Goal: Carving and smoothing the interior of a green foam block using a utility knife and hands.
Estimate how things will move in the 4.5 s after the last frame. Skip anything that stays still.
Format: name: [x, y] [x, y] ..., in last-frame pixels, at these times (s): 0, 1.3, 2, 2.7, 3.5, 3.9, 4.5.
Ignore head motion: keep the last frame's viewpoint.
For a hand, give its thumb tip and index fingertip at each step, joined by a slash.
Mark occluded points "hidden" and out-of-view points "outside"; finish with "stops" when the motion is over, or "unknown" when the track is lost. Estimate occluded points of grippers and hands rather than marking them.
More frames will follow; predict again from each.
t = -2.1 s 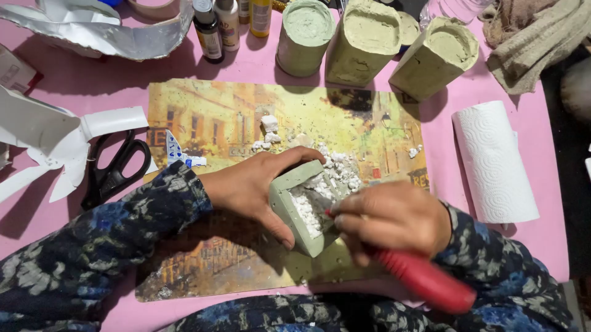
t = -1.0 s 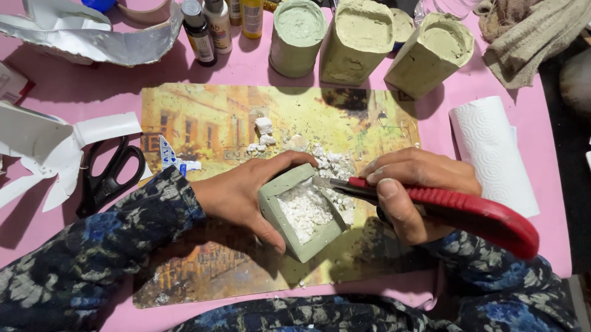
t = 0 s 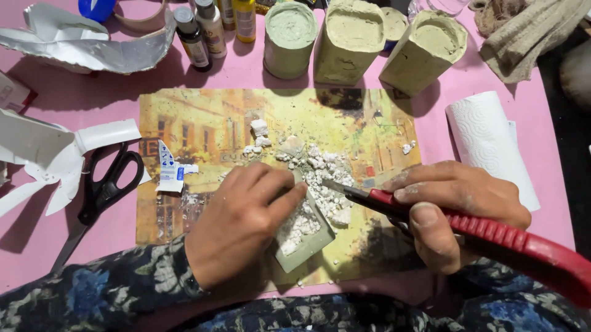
red utility knife: [471, 229] [428, 233] [415, 234] [408, 228] [406, 166] [437, 150] [339, 119]
white foam core insert: [300, 226] [301, 225] [301, 225] [301, 227] [302, 227] [301, 226] [305, 214]
left hand: [286, 213]/[301, 188] [286, 211]/[284, 194] [284, 210]/[283, 195] [287, 214]/[293, 193] [287, 217]/[288, 203] [285, 216]/[284, 205] [290, 203]/[283, 199]
right hand: [423, 199]/[409, 188] [382, 207]/[374, 197] [366, 206]/[360, 197] [358, 198]/[359, 200] [366, 152]/[364, 167] [404, 133]/[397, 144] [335, 136]/[361, 136]

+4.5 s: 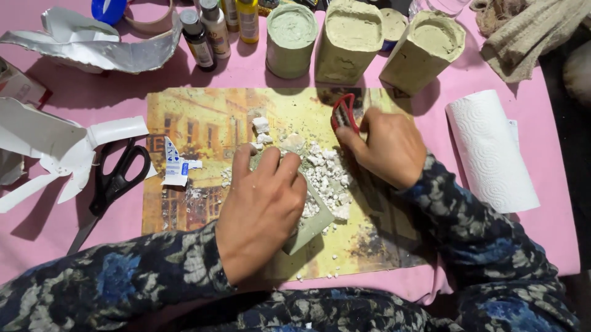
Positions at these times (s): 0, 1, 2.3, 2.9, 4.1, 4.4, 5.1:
green hollow rectangular block: [309, 217] [302, 206] [290, 170] [306, 180] [293, 176] [297, 178] [297, 173]
red utility knife: [344, 115] [374, 131] stops
white foam core insert: [309, 207] [301, 207] hidden hidden [303, 190] [303, 192] [305, 187]
left hand: [295, 195]/[288, 192] [279, 208]/[294, 177] [290, 164]/[283, 157] [286, 191]/[284, 176] [279, 188]/[296, 163] [286, 191]/[301, 164] [288, 186]/[307, 156]
right hand: [341, 132]/[368, 133] [304, 243]/[288, 156] [295, 204]/[309, 131] [298, 209]/[308, 136] [299, 205]/[305, 136] [297, 211]/[306, 139] [295, 201]/[312, 132]

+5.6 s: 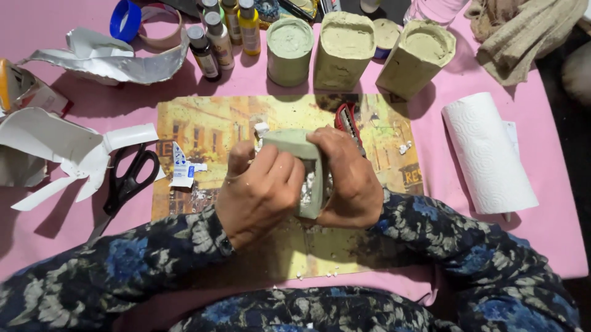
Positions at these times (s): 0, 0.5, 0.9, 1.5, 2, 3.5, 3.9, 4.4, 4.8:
green hollow rectangular block: [296, 172] [299, 171] [297, 171] [298, 173] [297, 175] [299, 184] [300, 184] [297, 182] [301, 186]
white foam core insert: [307, 185] [305, 187] [305, 183] [305, 185] [304, 186] [303, 198] stops
left hand: [290, 175]/[285, 173] [306, 179]/[297, 161] [297, 178]/[303, 156] [304, 173]/[304, 160] [296, 174]/[302, 158] [283, 189]/[296, 171] [287, 193]/[305, 168] [289, 190]/[305, 164] [295, 188]/[303, 169]
right hand: [298, 203]/[313, 133] [300, 202]/[317, 132] [302, 196]/[315, 130] [295, 201]/[317, 132] [294, 201]/[313, 133] [298, 219]/[301, 149] [295, 213]/[309, 141] stops

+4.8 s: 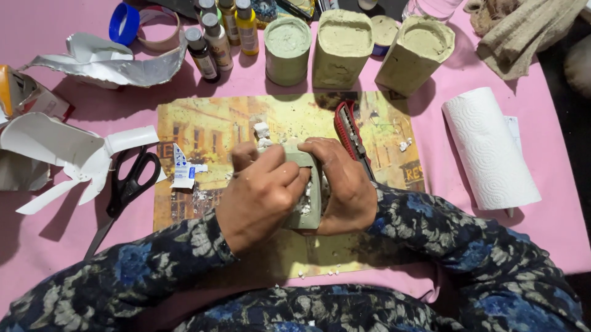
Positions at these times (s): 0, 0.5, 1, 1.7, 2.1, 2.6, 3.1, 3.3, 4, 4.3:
green hollow rectangular block: [298, 187] [295, 195] [295, 195] [297, 180] [295, 175] [298, 188] [295, 193] [293, 193] [288, 176] [291, 176]
white foam core insert: [304, 199] [299, 205] [299, 208] [303, 194] [302, 196] [301, 199] [294, 207] [294, 207] [298, 191] [297, 197]
left hand: [293, 189]/[301, 170] [281, 199]/[297, 180] [277, 204]/[292, 190] [287, 189]/[304, 168] [287, 176]/[278, 180] [284, 188]/[273, 188] [273, 204]/[273, 191] [273, 203]/[272, 195] [280, 188]/[292, 170] [290, 187]/[287, 184]
right hand: [293, 217]/[304, 145] [293, 222]/[300, 150] [294, 226]/[299, 156] [296, 206]/[304, 139] [303, 202]/[308, 139] [296, 210]/[303, 146] [291, 219]/[293, 156] [289, 220]/[291, 156] [294, 204]/[299, 142] [293, 203]/[298, 145]

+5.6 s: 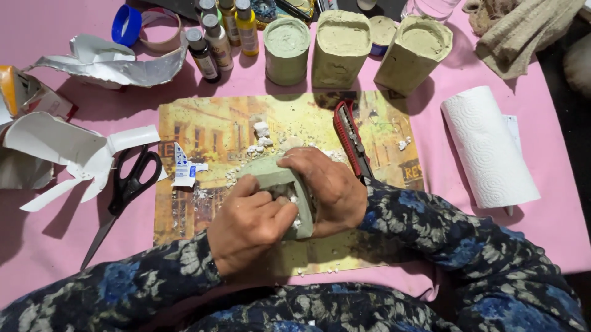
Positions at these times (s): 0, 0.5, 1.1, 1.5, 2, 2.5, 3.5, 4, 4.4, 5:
green hollow rectangular block: [281, 192] [279, 195] [278, 193] [284, 176] [288, 168] [292, 166] [285, 183] [280, 185] [283, 178] [279, 173]
white foam core insert: [291, 203] [289, 213] [291, 213] [300, 192] hidden hidden [297, 203] [292, 203] [298, 204] hidden
left hand: [283, 218]/[279, 220] [277, 221]/[277, 213] [279, 221]/[277, 217] [288, 210]/[291, 185] [294, 192]/[298, 157] [301, 180]/[292, 176] [279, 202]/[288, 186] [275, 224]/[281, 207] [284, 205]/[291, 186] [289, 202]/[285, 191]
right hand: [286, 224]/[282, 161] [290, 230]/[284, 163] [292, 229]/[283, 165] [295, 199]/[296, 147] [300, 195]/[303, 135] [303, 194]/[308, 129] [295, 207]/[296, 149] [292, 217]/[289, 154] [295, 200]/[294, 154] [297, 194]/[291, 152]

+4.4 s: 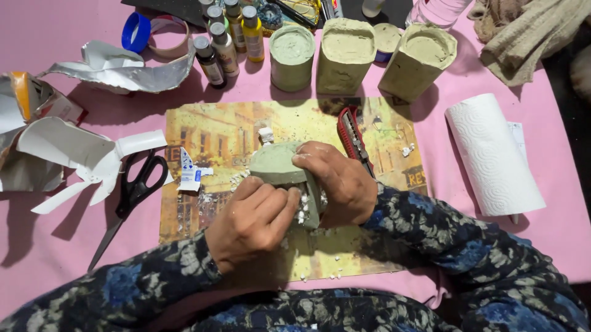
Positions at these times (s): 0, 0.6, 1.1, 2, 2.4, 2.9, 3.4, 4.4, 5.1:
green hollow rectangular block: [286, 181] [282, 176] [286, 174] [288, 181] [288, 180] [286, 177] [287, 182] [318, 129] [330, 173]
white foam core insert: [301, 207] hidden hidden [297, 203] [296, 198] [301, 202] [297, 209] [288, 173] [236, 184]
left hand: [288, 207]/[294, 189] [293, 204]/[289, 194] [292, 190]/[274, 195] [277, 202]/[273, 203] [274, 200]/[270, 203] [280, 192]/[271, 198] [279, 212]/[269, 216] [287, 215]/[277, 222] [235, 163]/[216, 178]
right hand: [299, 202]/[297, 157] [300, 197]/[294, 155] [298, 193]/[299, 148] [301, 205]/[296, 158] [299, 205]/[299, 148] [301, 198]/[300, 150] [304, 207]/[296, 163] [317, 164]/[339, 99] [328, 212]/[358, 121]

